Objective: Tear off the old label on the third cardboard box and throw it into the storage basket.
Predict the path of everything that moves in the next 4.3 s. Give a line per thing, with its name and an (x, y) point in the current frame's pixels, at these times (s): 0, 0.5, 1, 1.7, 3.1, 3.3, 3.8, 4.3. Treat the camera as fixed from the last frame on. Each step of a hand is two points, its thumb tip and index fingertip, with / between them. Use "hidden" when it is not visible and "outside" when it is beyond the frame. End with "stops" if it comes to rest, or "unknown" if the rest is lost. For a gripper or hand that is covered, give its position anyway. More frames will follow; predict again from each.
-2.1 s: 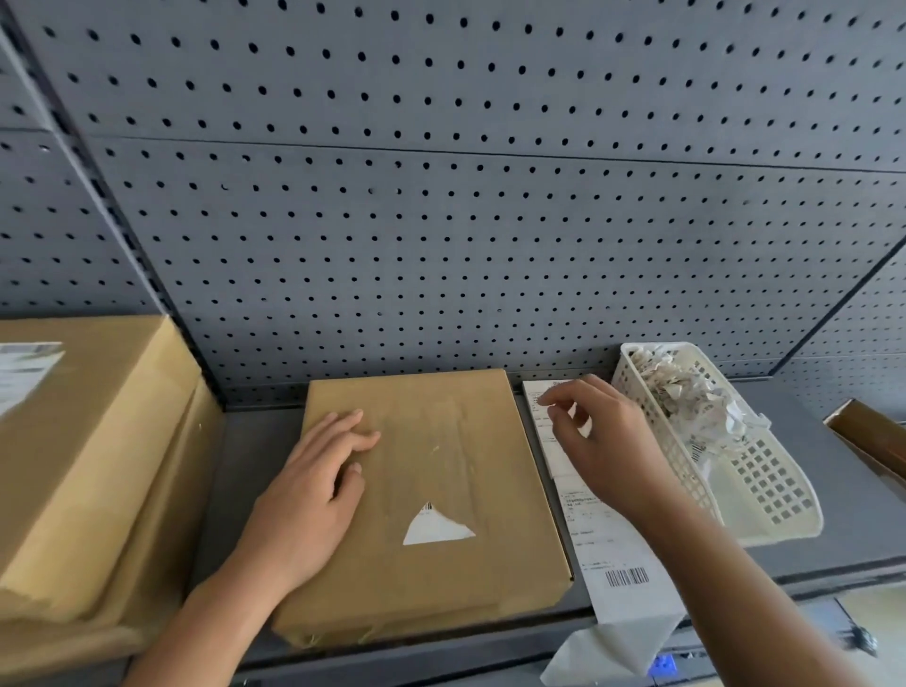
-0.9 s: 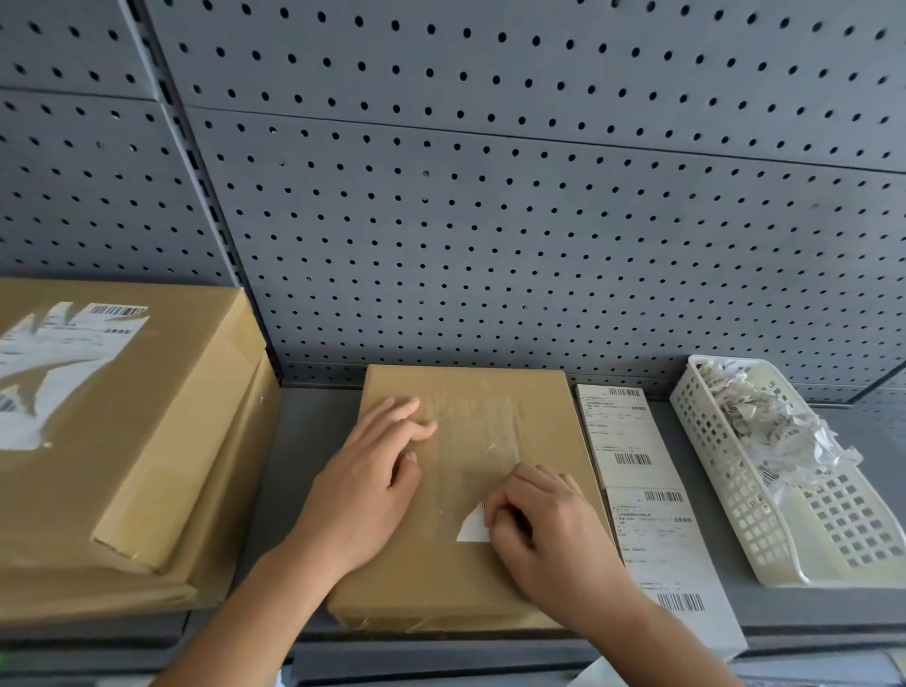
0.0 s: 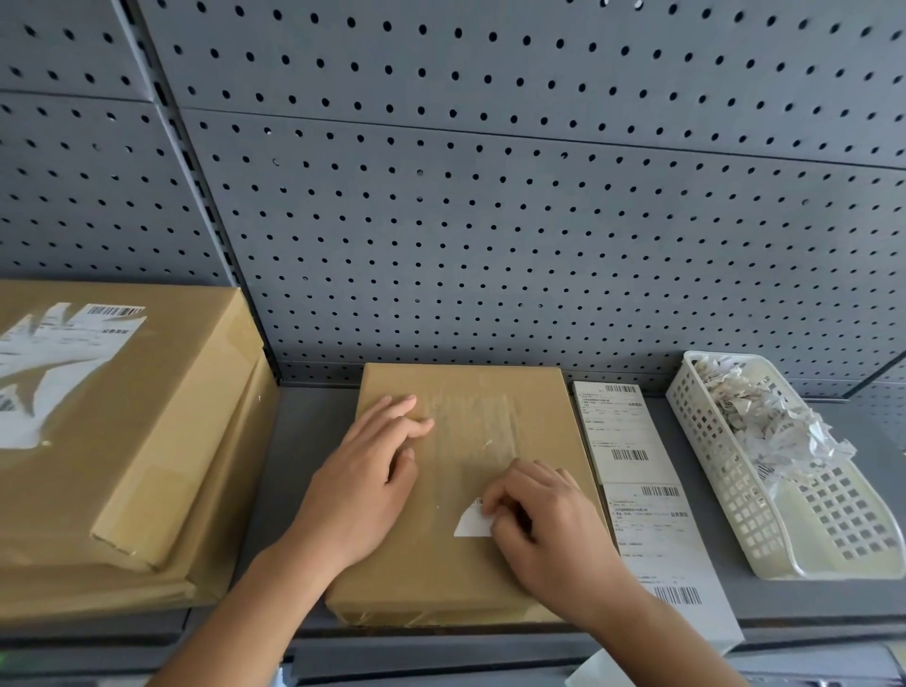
right hand: (503, 508)/(489, 517) (503, 513)/(492, 526) (502, 515)/(495, 527) (492, 506)/(484, 503) (487, 492)/(489, 492) (490, 496)/(490, 496) (492, 491)/(489, 499) (508, 509)/(504, 519)

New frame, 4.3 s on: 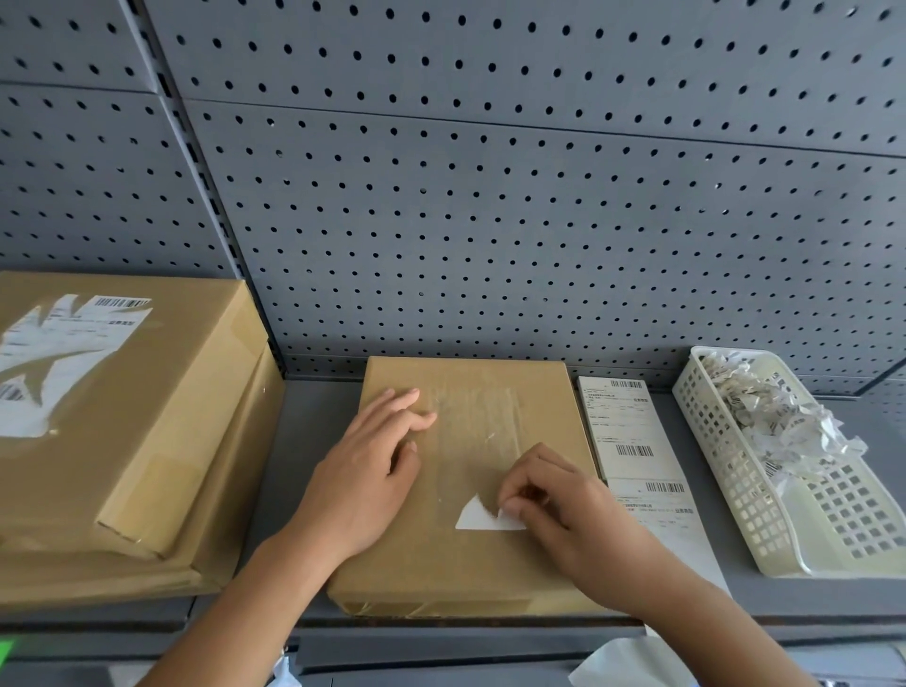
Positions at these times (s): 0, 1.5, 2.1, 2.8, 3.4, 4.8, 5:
right hand: (510, 502)/(505, 512) (867, 410)/(858, 406) (829, 449)/(799, 431) (785, 404)/(764, 387) (591, 430)/(575, 424) (513, 489)/(487, 499) (507, 491)/(482, 501)

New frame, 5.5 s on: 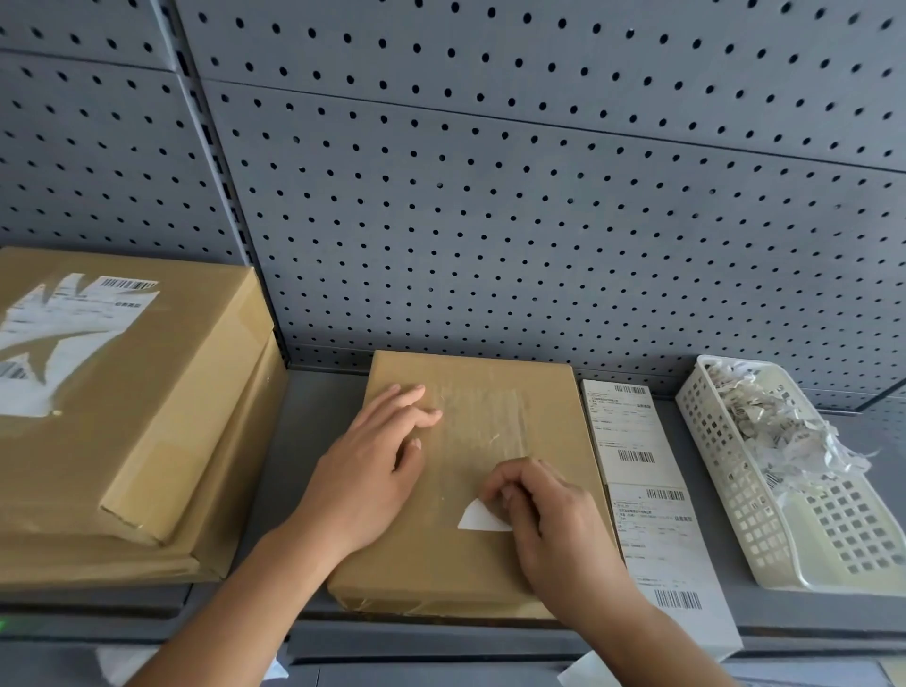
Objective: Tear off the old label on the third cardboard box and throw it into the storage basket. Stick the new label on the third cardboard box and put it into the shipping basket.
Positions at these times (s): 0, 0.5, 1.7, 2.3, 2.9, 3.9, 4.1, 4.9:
torn white label scrap: (480, 518) (482, 519) (529, 484) (696, 433) (853, 447) (829, 425) hidden hidden
new white shipping label: (665, 550) (665, 550) (665, 550) (665, 550) (665, 550) (665, 550) (665, 550) (645, 551)
long label backing strip: (661, 528) (661, 528) (661, 528) (661, 528) (661, 528) (661, 528) (661, 528) (643, 549)
left hand: (416, 434)/(444, 413) (415, 434)/(442, 412) (416, 436)/(442, 412) (423, 440)/(447, 413) (423, 440)/(449, 422) (420, 438)/(450, 420) (419, 439)/(449, 421) (489, 459)/(504, 439)
right hand: (516, 489)/(490, 496) (517, 490)/(494, 499) (543, 475)/(530, 458) (687, 437)/(694, 429) (842, 431)/(823, 424) (858, 426)/(840, 411) (808, 451)/(791, 433) (653, 547)/(684, 490)

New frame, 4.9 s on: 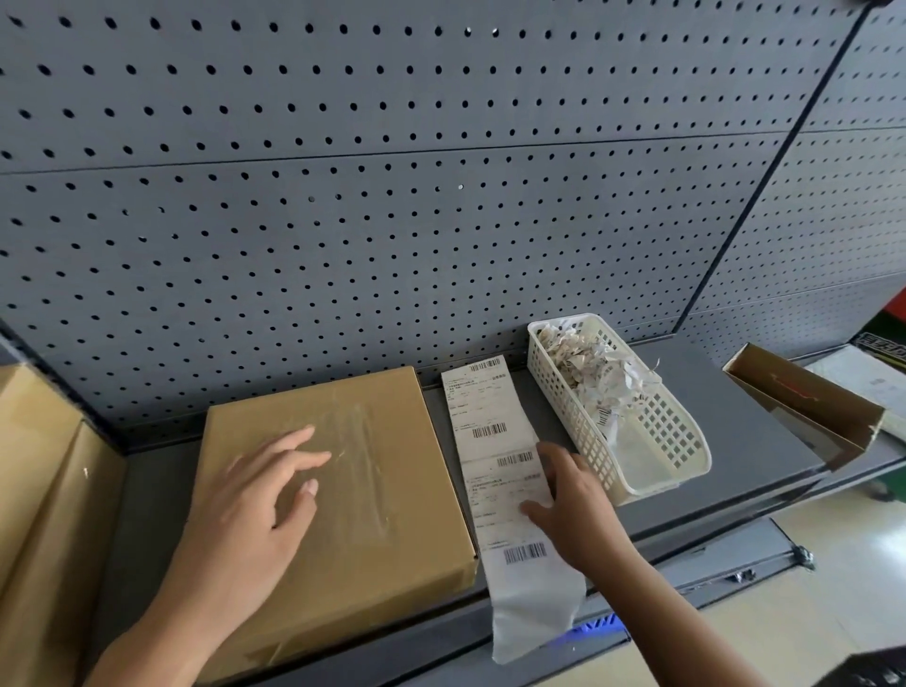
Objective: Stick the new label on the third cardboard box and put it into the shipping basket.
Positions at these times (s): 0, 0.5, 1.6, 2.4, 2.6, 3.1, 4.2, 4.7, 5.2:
new white shipping label: (511, 511) (515, 472) (509, 462) (509, 479) (507, 474) (521, 462) (511, 413) (531, 378) (488, 392)
long label backing strip: (511, 510) (518, 486) (514, 485) (511, 496) (511, 495) (521, 490) (509, 505) (541, 497) (507, 469)
left hand: (314, 481)/(333, 456) (467, 440)/(469, 407) (466, 397)/(477, 392) (476, 402)/(462, 392) (473, 403)/(462, 394) (474, 383)/(493, 382) (502, 424)/(487, 444) (472, 464)/(485, 449) (460, 384)/(469, 403)
right hand: (518, 505)/(534, 446) (535, 432)/(533, 416) (510, 413)/(509, 394) (492, 416)/(481, 398) (490, 417)/(489, 412) (519, 395)/(509, 370) (527, 350)/(515, 325) (549, 313)/(533, 283) (513, 334)/(499, 302)

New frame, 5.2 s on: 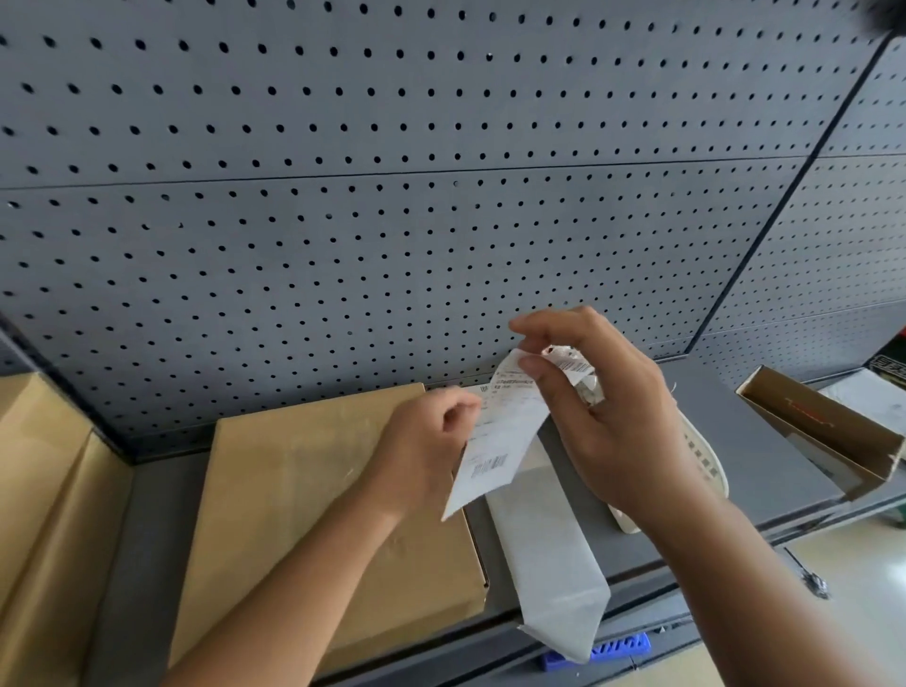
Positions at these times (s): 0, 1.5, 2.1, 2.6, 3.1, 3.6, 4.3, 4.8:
new white shipping label: (505, 421) (328, 491) (327, 502) (330, 504) (321, 505) stops
left hand: (472, 404)/(480, 425) (284, 467)/(297, 470) (287, 471)/(281, 441) (300, 478)/(300, 420) (313, 472)/(293, 416) (278, 470)/(267, 418) (287, 533)/(284, 459) (295, 575)/(304, 496)
right hand: (531, 360)/(518, 328) (365, 456)/(365, 459) (362, 462)/(366, 435) (358, 466)/(360, 440) (330, 483)/(332, 445) (342, 471)/(356, 415) (337, 526)/(347, 457) (327, 570)/(335, 499)

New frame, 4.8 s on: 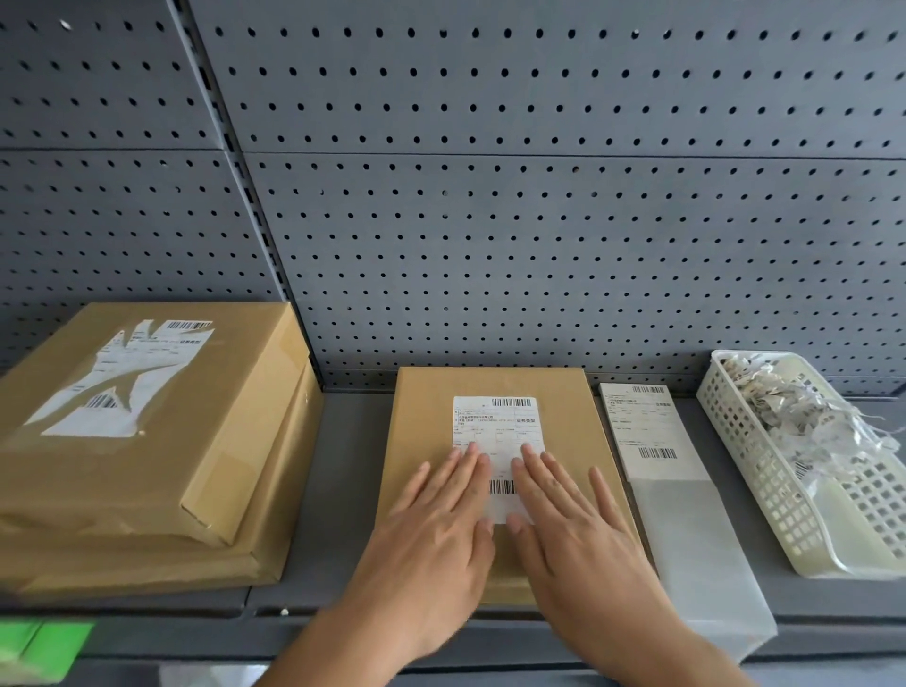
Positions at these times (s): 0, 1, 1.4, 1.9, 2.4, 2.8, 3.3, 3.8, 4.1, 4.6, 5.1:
flat brown cardboard box: (497, 479) (497, 479) (500, 480) (505, 473) (615, 466) outside outside hidden hidden hidden outside
new white shipping label: (498, 458) (498, 458) (500, 460) (508, 454) (628, 449) outside outside hidden hidden hidden hidden
left hand: (489, 510)/(486, 446) (430, 542)/(400, 461) (421, 484)/(381, 446) (438, 495)/(429, 450) (527, 489)/(521, 427) (895, 640)/(863, 532) outside unknown
right hand: (513, 514)/(511, 456) (559, 551)/(571, 501) (590, 496)/(619, 449) (588, 498)/(604, 461) (752, 540)/(788, 482) outside unknown

